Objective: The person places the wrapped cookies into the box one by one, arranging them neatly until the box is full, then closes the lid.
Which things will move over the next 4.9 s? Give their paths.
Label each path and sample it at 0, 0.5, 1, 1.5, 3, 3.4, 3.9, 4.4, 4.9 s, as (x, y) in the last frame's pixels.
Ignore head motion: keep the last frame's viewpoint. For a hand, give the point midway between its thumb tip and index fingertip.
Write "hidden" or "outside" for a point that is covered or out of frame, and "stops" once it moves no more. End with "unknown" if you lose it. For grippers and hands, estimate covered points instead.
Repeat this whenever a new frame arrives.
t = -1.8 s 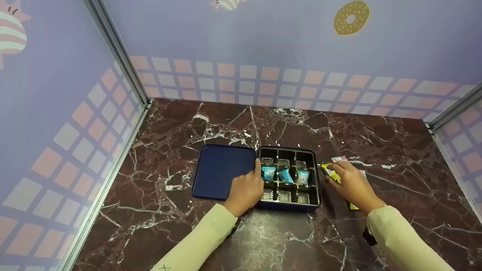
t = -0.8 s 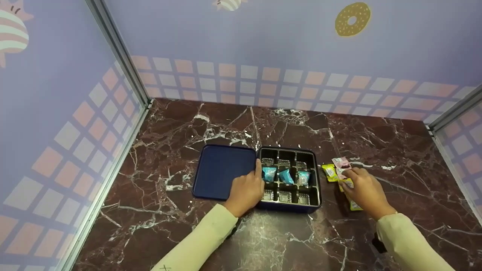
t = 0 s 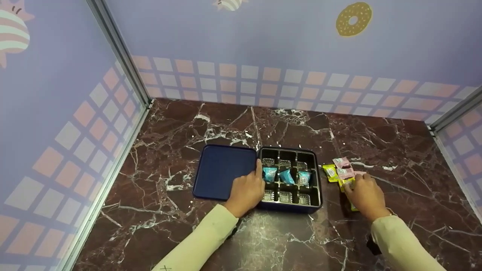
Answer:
yellow wrapped cookie: (346, 184) (344, 183) (338, 181) (334, 180) (333, 178) (332, 178) (329, 175) (327, 172) (325, 169)
right hand: (349, 181) (345, 183) (344, 185) (342, 186) (337, 178) (334, 175) (330, 174) (327, 170) (326, 166)

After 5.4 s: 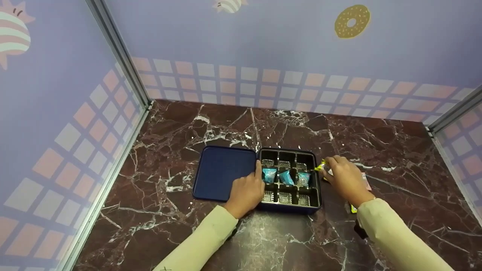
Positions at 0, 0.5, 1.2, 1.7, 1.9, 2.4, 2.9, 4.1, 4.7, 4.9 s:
yellow wrapped cookie: (320, 166) (316, 164) (309, 161) (305, 161) stops
right hand: (321, 163) (316, 160) (308, 159) (303, 159) (303, 159) (301, 159) (300, 164) (313, 162) (322, 164) (324, 166)

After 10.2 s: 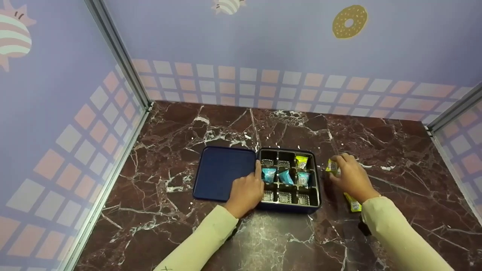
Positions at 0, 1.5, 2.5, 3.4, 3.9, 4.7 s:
yellow wrapped cookie: (331, 166) (318, 159) (309, 157) (298, 156) (293, 156) (284, 158)
right hand: (328, 165) (315, 158) (305, 155) (293, 155) (288, 154) (285, 157)

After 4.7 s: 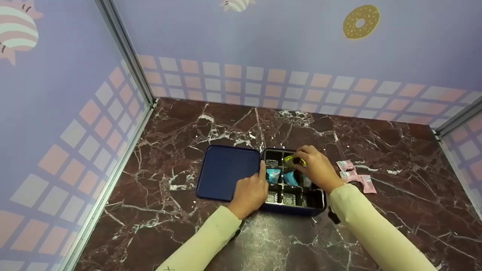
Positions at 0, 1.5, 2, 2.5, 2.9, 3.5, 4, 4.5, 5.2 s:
right hand: (290, 158) (313, 164) (328, 171) (343, 181) (354, 192) (357, 201) (355, 200) (353, 199) (350, 201)

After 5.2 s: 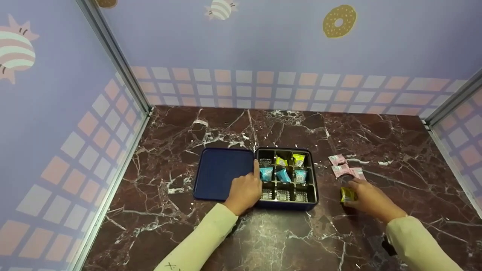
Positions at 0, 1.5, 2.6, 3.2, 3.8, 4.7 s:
yellow wrapped cookie: (347, 194) (327, 174) (306, 163) (288, 157) (274, 157) (264, 155)
right hand: (342, 193) (324, 173) (302, 162) (284, 158) (270, 156) (263, 157)

